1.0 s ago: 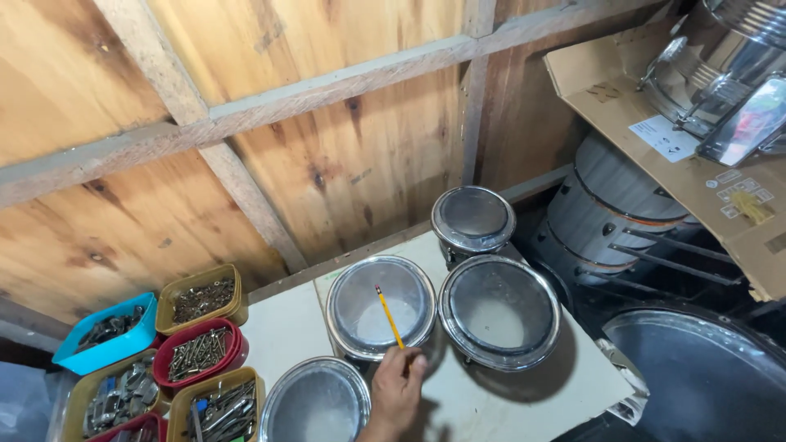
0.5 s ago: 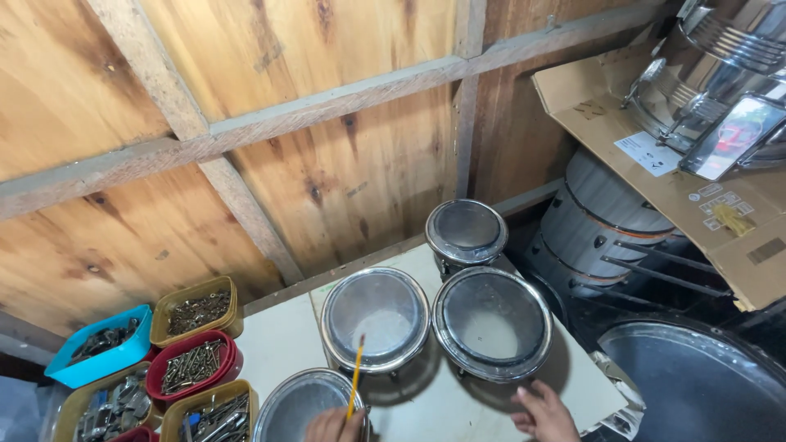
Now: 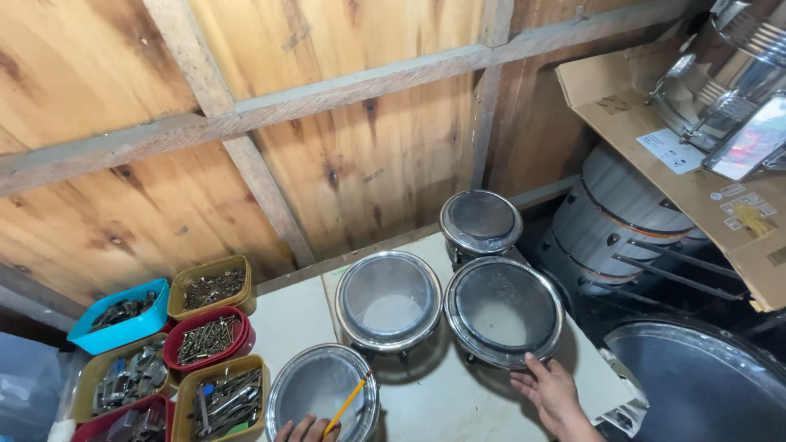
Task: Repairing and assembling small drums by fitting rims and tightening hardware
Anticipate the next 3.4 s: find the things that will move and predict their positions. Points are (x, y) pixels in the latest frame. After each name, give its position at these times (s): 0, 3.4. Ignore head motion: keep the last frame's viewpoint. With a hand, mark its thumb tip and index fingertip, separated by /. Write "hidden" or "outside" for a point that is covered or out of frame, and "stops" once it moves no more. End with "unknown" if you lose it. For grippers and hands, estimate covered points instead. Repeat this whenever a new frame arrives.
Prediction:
yellow pencil: (346, 405) (461, 219)
joined pair of small gray drums: (357, 346) (386, 325)
left hand: (339, 424)/(333, 423) (482, 266)/(474, 256)

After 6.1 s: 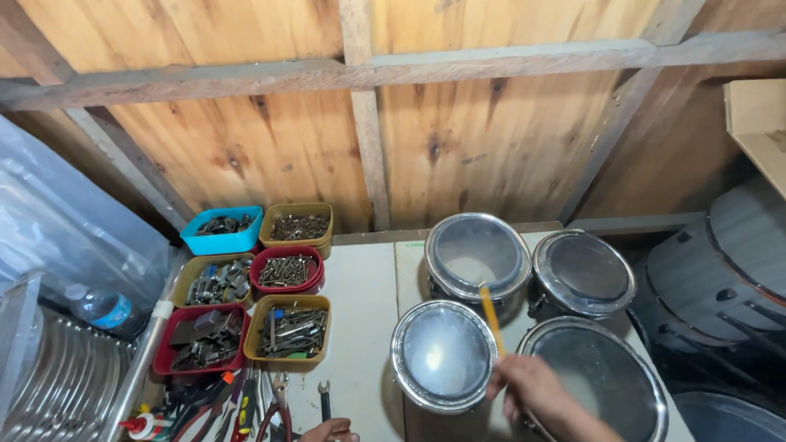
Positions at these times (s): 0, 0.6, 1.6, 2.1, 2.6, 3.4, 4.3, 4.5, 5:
yellow pencil: (491, 319) (368, 399) (291, 332) stops
joined pair of small gray drums: (461, 307) (461, 307) (460, 306) (463, 313) (444, 295) (423, 293) (419, 328) (413, 328) (416, 338)
joined pair of dark chrome-rimmed drums: (589, 331) (589, 331) (583, 326) (586, 300) stops
right hand: (495, 358)/(491, 382) (381, 427)/(401, 440) outside/(554, 439) (567, 397)/(560, 422) outside/(552, 441) outside (458, 335)/(450, 347) (449, 336)/(441, 360) (385, 361)/(406, 345)

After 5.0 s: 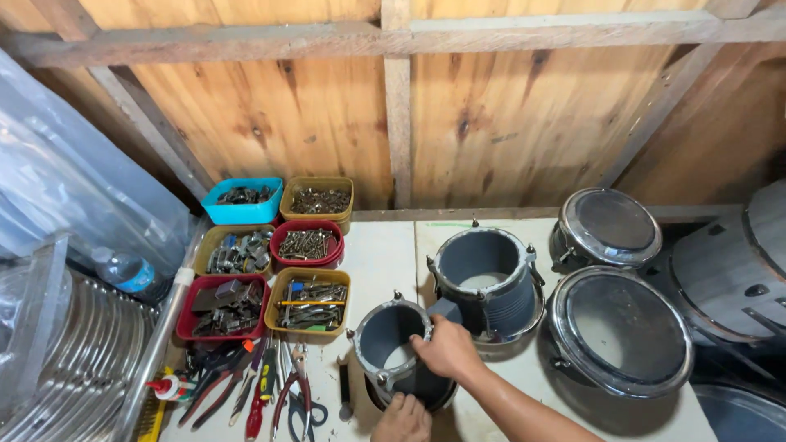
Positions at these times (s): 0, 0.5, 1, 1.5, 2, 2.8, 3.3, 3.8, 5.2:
small wrench with black handle: (344, 384) (344, 384) (344, 384) (344, 384) (344, 384) (344, 384) (349, 372) (327, 390) (364, 376)
left hand: (424, 409)/(419, 419) (436, 439)/(435, 426) (398, 376)/(404, 367) (429, 342)/(430, 347) (427, 342)/(423, 345) (401, 326)/(404, 326) (349, 386)/(344, 379) (338, 395)/(337, 398) (371, 385)/(364, 375)
right hand: (413, 335)/(432, 321) (435, 355)/(438, 329) (437, 373)/(446, 338) stops

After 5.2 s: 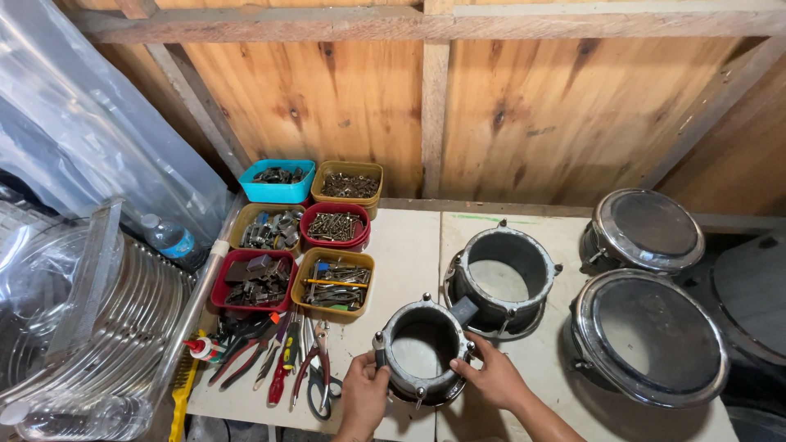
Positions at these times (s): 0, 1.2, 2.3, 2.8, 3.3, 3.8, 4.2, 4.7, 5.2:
small wrench with black handle: (379, 357) (367, 346) (351, 333) (376, 299) (385, 295) (404, 294) (411, 299) (410, 292) (391, 265)
left hand: (386, 367)/(380, 357) (356, 374)/(368, 333) (354, 328)/(354, 339) (380, 303)/(369, 306) (404, 327)/(373, 283) (398, 319)/(399, 291) (397, 318)/(407, 299) (415, 299)/(406, 301) (394, 252)/(388, 266)
right hand: (452, 361)/(466, 332) (444, 366)/(471, 347) (437, 361)/(470, 347) (437, 364)/(466, 348) (437, 364)/(470, 349) (437, 363)/(472, 348) (438, 363)/(468, 346) (437, 362)/(466, 342) (437, 360)/(469, 340)

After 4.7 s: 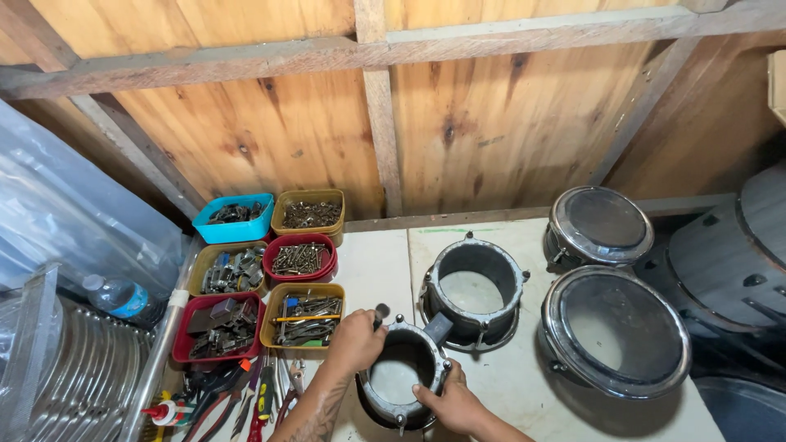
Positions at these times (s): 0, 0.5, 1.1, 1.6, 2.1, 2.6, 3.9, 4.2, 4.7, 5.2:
small wrench with black handle: (375, 325) (349, 301) (377, 298) (381, 299) (393, 293) (394, 299) (433, 316) (433, 332) (432, 343) (429, 338)
left hand: (386, 326)/(378, 329) (358, 281)/(354, 296) (376, 284)/(375, 286) (382, 285)/(372, 289) (402, 282)/(396, 288) (391, 279)/(385, 281) (466, 334)/(465, 302) (462, 352)/(468, 335) (436, 366)/(459, 350) (454, 353)/(464, 337)
right hand: (417, 386)/(445, 360) (416, 385)/(447, 358) (417, 383)/(447, 356) (416, 383)/(448, 355) (418, 385)/(446, 357) (417, 388)/(447, 359) (418, 382)/(424, 375) (418, 384)/(433, 372) (420, 386)/(450, 369) (416, 387)/(449, 361)

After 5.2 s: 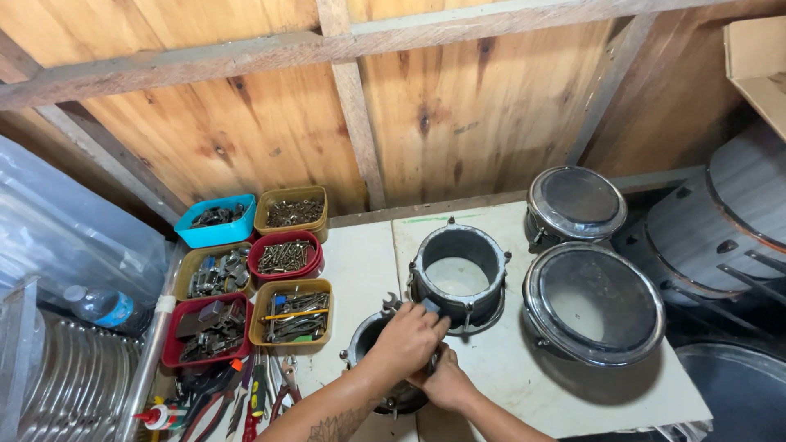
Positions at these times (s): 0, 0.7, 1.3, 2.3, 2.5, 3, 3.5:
small wrench with black handle: (411, 324) (430, 302) (440, 296) (437, 324) (434, 323) (438, 325) (460, 355)
left hand: (437, 336)/(446, 321) (440, 291)/(430, 287) (443, 300)/(436, 290) (384, 318)/(378, 316) (379, 324)/(380, 317) stops
right hand: (403, 374)/(435, 346) (414, 376)/(437, 337) (447, 296)/(455, 272) (444, 326)/(437, 302) (438, 329)/(435, 301) (441, 331)/(446, 303) (452, 362)/(485, 367)

